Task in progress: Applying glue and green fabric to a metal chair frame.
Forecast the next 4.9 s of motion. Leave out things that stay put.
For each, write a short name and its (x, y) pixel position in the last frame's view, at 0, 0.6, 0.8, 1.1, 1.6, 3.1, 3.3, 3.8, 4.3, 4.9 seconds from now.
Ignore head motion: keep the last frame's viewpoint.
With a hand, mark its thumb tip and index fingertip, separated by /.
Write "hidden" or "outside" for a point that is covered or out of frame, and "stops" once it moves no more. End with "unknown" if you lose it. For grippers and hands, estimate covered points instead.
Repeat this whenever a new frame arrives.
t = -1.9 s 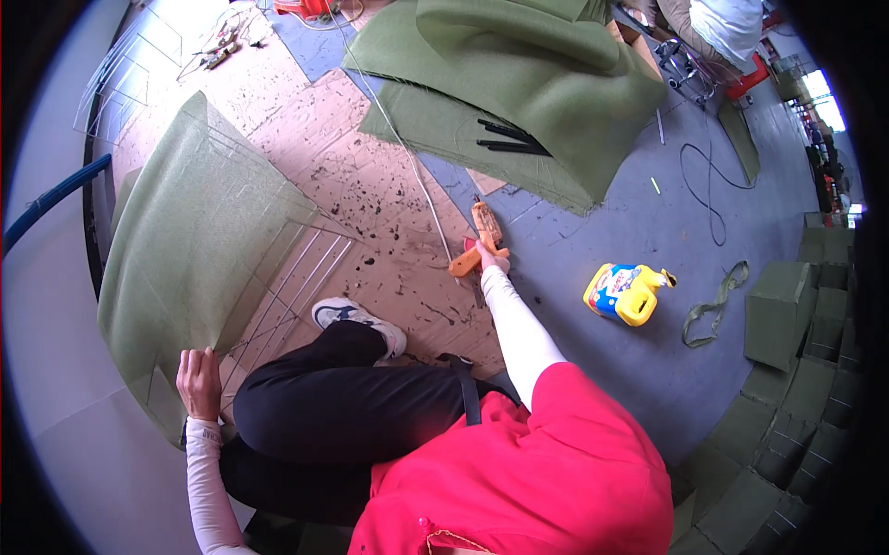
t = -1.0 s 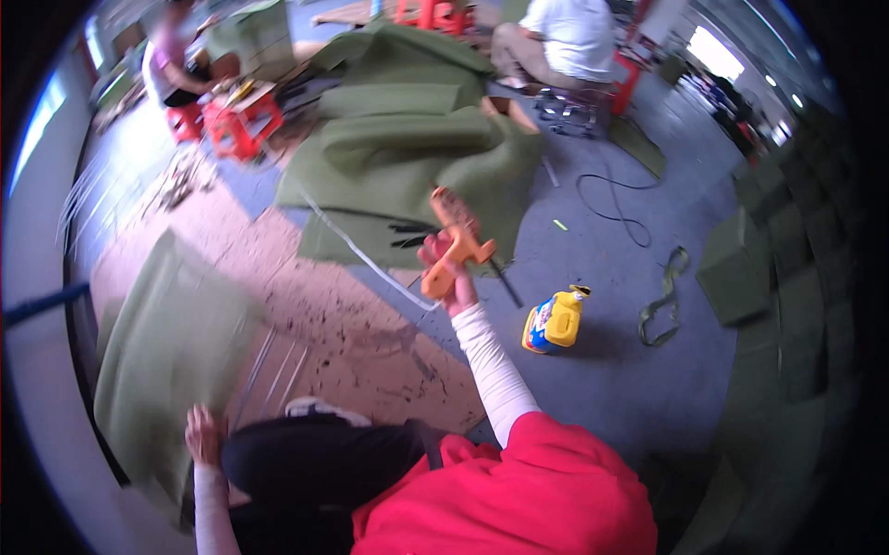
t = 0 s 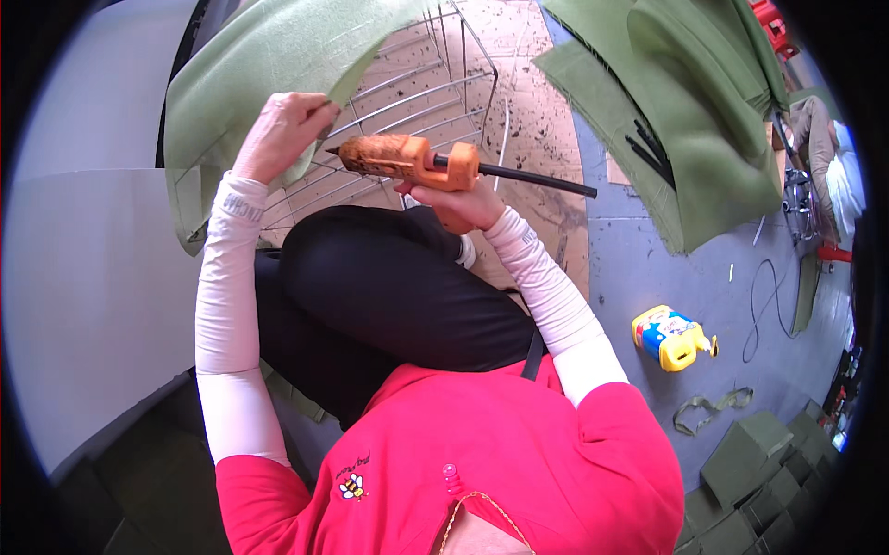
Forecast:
orange hot glue gun: (410, 161) (379, 162) (376, 162) (375, 162) (373, 160) (376, 161) (378, 158) (385, 158) (394, 157) (386, 165)
left hand: (335, 109)/(320, 120) (307, 105)/(305, 110) (299, 103)/(297, 108) (297, 101)/(294, 109) (293, 101)/(291, 110) (303, 97)/(303, 104) stops
right hand: (416, 193)/(406, 181) (383, 193)/(379, 179) (377, 196)/(380, 181) (374, 195)/(376, 174) (373, 193)/(378, 174) (372, 196)/(381, 168) (374, 196)/(383, 169) (379, 195)/(388, 168) (388, 191)/(394, 166) (382, 203)/(394, 176)

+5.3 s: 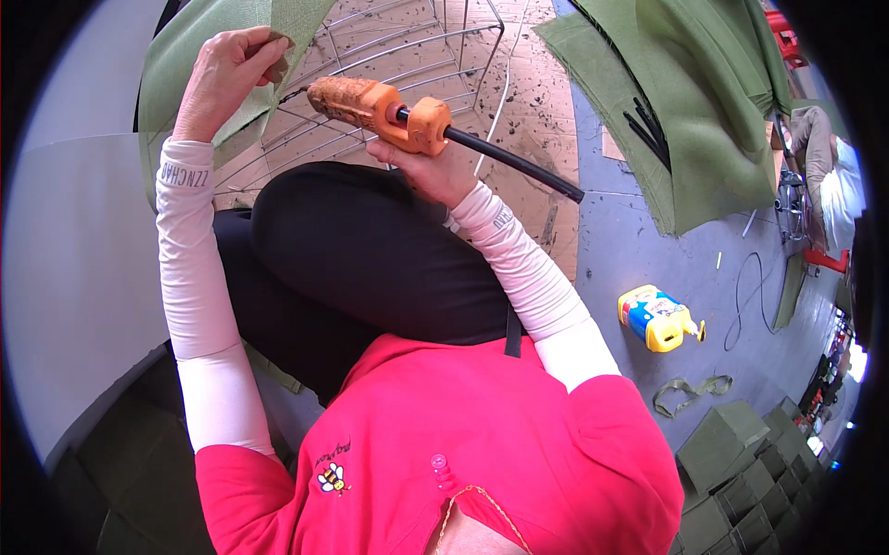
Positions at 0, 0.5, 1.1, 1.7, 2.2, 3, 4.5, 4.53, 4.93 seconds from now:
orange hot glue gun: (381, 111) (393, 110) (395, 112) (379, 118) (370, 117) (389, 114) (401, 114) (402, 114) (409, 112)
green fabric sheet: (219, 28) (212, 30) (206, 32) (199, 43) (199, 44) (196, 42) stops
right hand: (371, 154)/(383, 128) (380, 149)/(394, 126) (380, 151)/(398, 130) (369, 159)/(389, 135) (360, 158)/(378, 132) (372, 156)/(392, 132) (386, 157)/(406, 139) stops

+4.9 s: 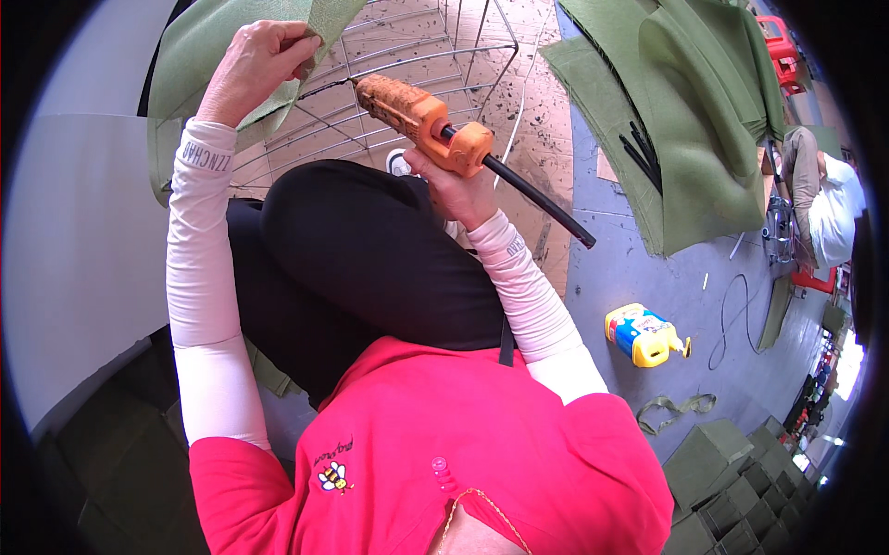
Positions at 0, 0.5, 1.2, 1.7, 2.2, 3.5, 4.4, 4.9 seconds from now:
orange hot glue gun: (424, 121) (435, 121) (417, 122) (424, 122) (442, 119) (440, 122) (450, 120) (452, 120)
right hand: (404, 160)/(421, 143) (412, 161)/(429, 146) (397, 159)/(414, 145) (403, 159)/(421, 147) (417, 157)/(433, 144) (417, 154)/(431, 142) (423, 153)/(437, 144) (425, 155)/(439, 144)

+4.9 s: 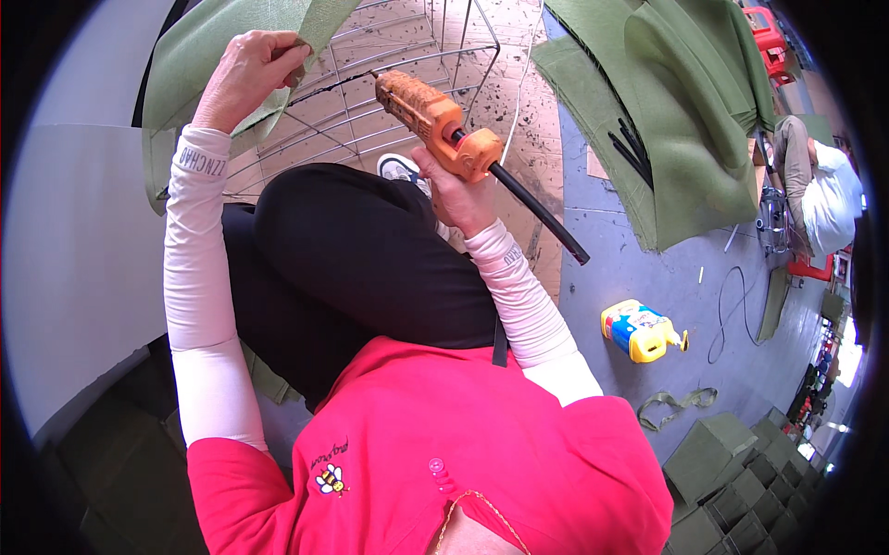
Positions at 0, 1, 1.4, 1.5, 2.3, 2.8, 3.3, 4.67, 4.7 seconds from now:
orange hot glue gun: (438, 122) (445, 123) (450, 123) (451, 123) (447, 124) (460, 121) (460, 122) (477, 120) (480, 118)
right hand: (412, 156)/(426, 146) (419, 153)/(432, 142) (421, 154)/(434, 142) (424, 153)/(436, 142) (419, 154)/(433, 143) (432, 150)/(442, 140) (437, 147)/(444, 140) (443, 145)/(452, 141) (444, 145)/(453, 140)

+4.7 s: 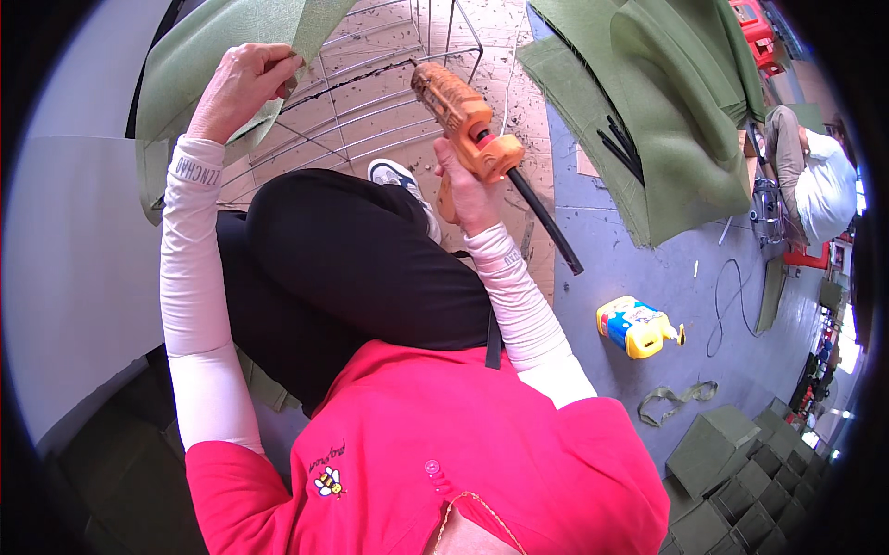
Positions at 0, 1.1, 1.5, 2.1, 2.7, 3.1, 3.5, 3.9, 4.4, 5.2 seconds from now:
orange hot glue gun: (467, 119) (474, 121) (481, 123) (516, 121) (515, 121) (509, 122) (513, 124) (502, 121) (480, 121) (468, 120)
right hand: (432, 147)/(441, 143) (441, 145)/(451, 141) (447, 146)/(459, 143) (489, 130)/(490, 138) (486, 132)/(487, 139) (478, 135)/(485, 138) (484, 133)/(482, 145) (470, 135)/(478, 140) (444, 144)/(454, 141) (454, 135)/(450, 141)

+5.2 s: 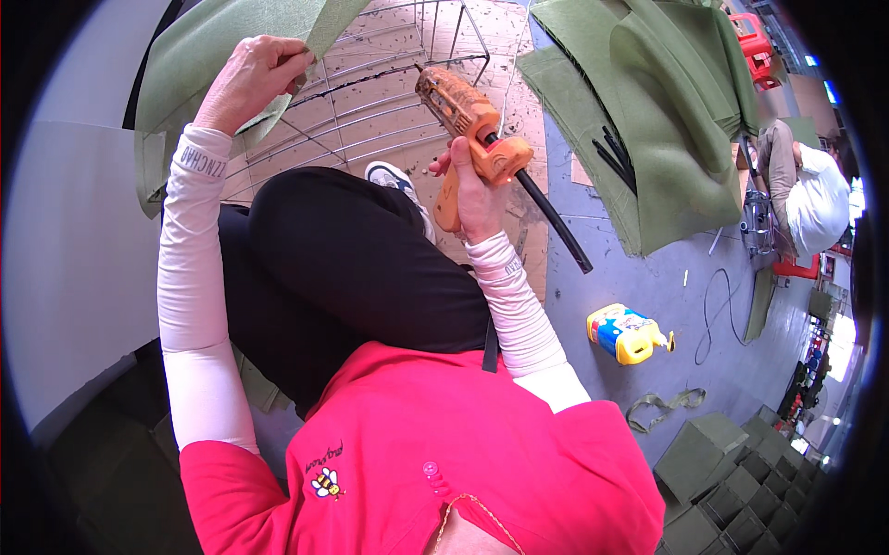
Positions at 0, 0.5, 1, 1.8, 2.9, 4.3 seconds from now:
orange hot glue gun: (472, 125) (462, 127) (474, 128) (465, 125) (499, 129) (521, 125)
right hand: (458, 139)/(452, 145) (445, 142)/(441, 149) (457, 141)/(456, 147) (443, 141)/(443, 147) (479, 138)/(477, 148) (502, 129)/(498, 143)

